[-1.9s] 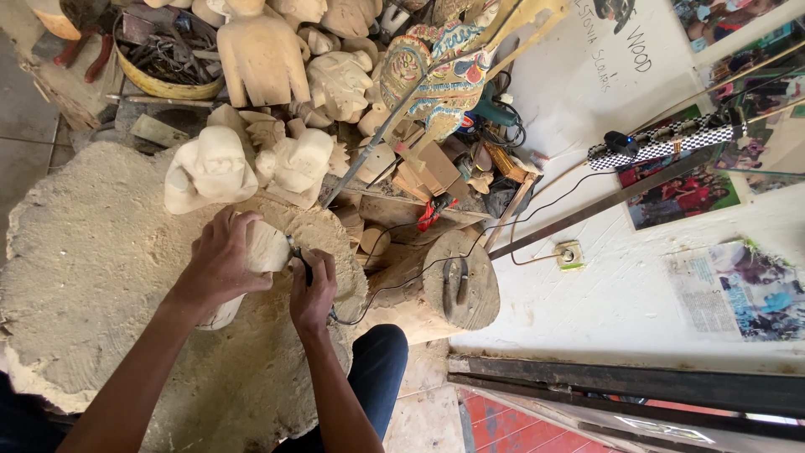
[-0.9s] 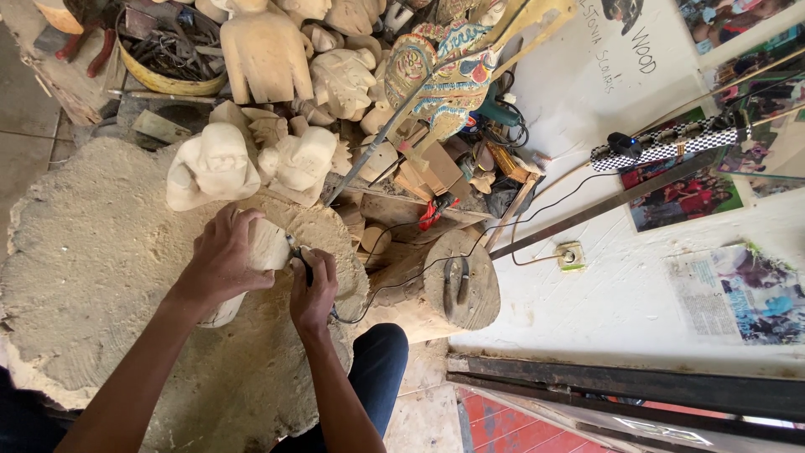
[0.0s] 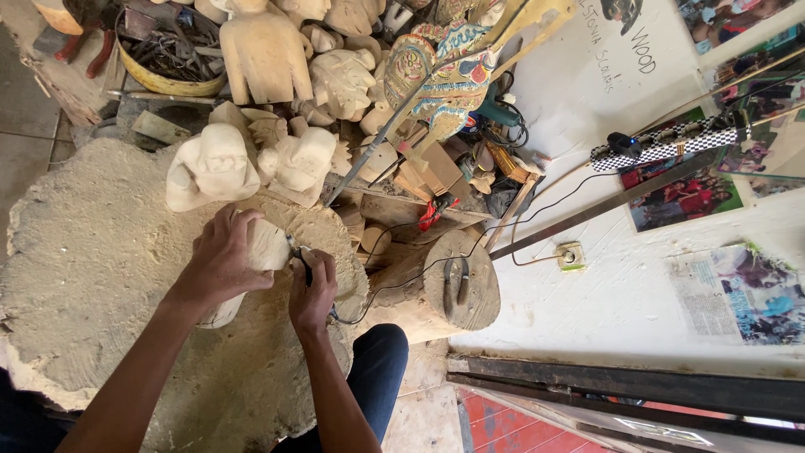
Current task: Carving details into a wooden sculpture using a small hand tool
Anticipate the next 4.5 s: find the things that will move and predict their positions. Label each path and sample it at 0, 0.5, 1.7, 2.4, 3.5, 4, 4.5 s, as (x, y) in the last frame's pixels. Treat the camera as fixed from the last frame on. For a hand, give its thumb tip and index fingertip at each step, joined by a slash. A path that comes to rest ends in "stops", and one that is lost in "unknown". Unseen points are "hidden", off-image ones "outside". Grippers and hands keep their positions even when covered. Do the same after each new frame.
small corded rotary carving tool: (303, 263) (305, 263) (306, 262) (319, 264) (295, 254) (293, 257) (287, 262)
left hand: (281, 282)/(261, 218) (281, 280)/(261, 217) (270, 281)/(258, 216) (260, 283)/(254, 212) stops
right hand: (297, 257)/(301, 253) (302, 256)/(303, 252) (299, 257)/(303, 251) (316, 256)/(318, 251) (282, 250)/(287, 251) (278, 253)/(284, 255) (273, 259)/(280, 261)

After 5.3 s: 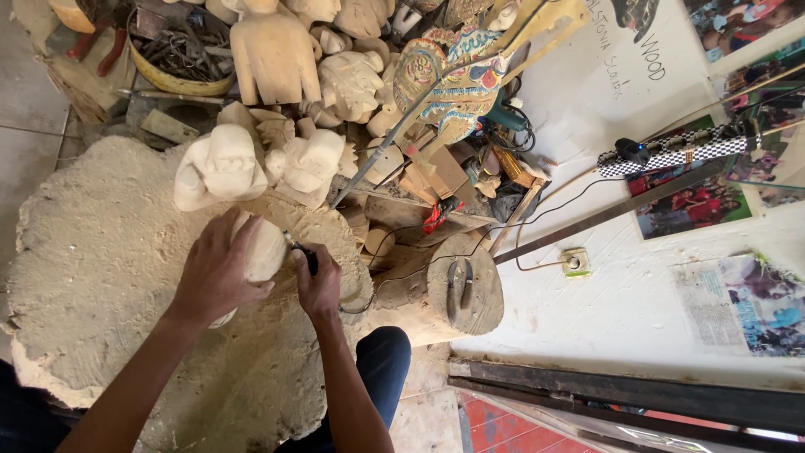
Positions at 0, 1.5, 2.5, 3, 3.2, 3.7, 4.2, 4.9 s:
pale wooden sculpture block: (249, 263) (249, 255) (253, 251) (259, 245) stops
small corded rotary carving tool: (307, 255) (296, 270) (300, 270) (296, 265) (291, 267) (283, 280) stops
left hand: (269, 289)/(257, 216) (274, 296)/(235, 219) (264, 293)/(235, 213) (265, 284)/(260, 207) (265, 283)/(257, 208) (256, 286)/(261, 213) (253, 285)/(248, 208) (254, 286)/(253, 218)
right hand: (293, 252)/(298, 251) (282, 266)/(292, 264) (290, 267)/(295, 261) (288, 260)/(294, 255) (279, 263)/(287, 259) (269, 277)/(276, 269) (272, 273)/(276, 264) (268, 278)/(272, 269)

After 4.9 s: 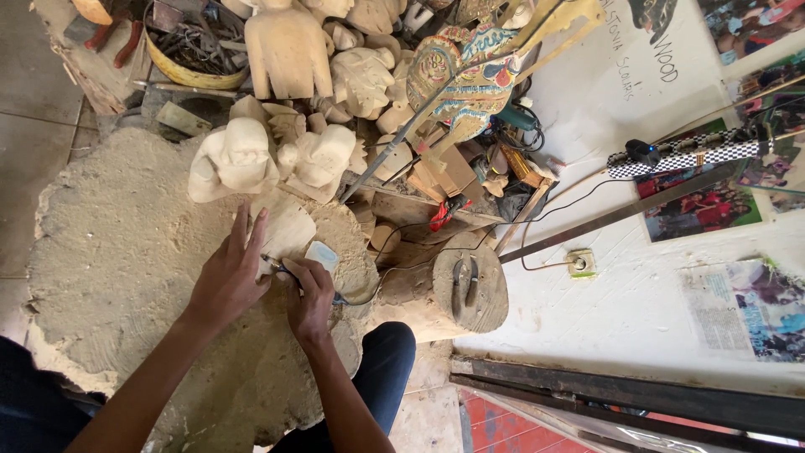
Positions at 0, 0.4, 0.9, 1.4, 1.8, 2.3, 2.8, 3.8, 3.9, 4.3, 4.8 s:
small corded rotary carving tool: (291, 273) (291, 271) (307, 256) (321, 246) (326, 244) (326, 244) (326, 244) (325, 244) (328, 245) (330, 252) (331, 252)
left hand: (265, 278)/(266, 210) (266, 278)/(262, 207) (264, 278)/(264, 211) (265, 278)/(274, 220) (264, 275)/(275, 220) (264, 273)/(275, 221) (264, 273)/(272, 219) (278, 277)/(263, 211) (285, 276)/(259, 210) (294, 269)/(256, 208) (277, 262)/(274, 193)
right hand: (279, 270)/(283, 261) (280, 267)/(284, 259) (300, 250)/(303, 248) (314, 239)/(318, 238) (319, 235)/(324, 232) (322, 235)/(325, 231) (322, 235)/(324, 231) (321, 234)/(324, 230) (325, 236)/(327, 231) (325, 243)/(328, 240) (329, 243)/(330, 238)

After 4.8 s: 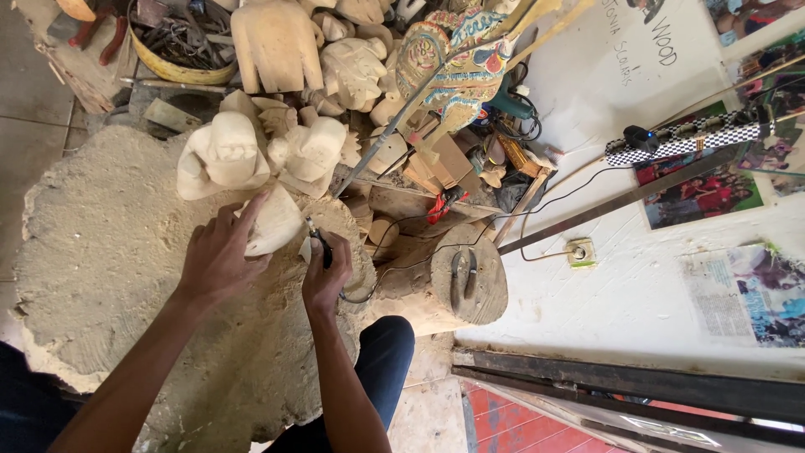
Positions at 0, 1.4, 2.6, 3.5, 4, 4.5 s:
left hand: (270, 258)/(263, 188) (274, 261)/(270, 202) stops

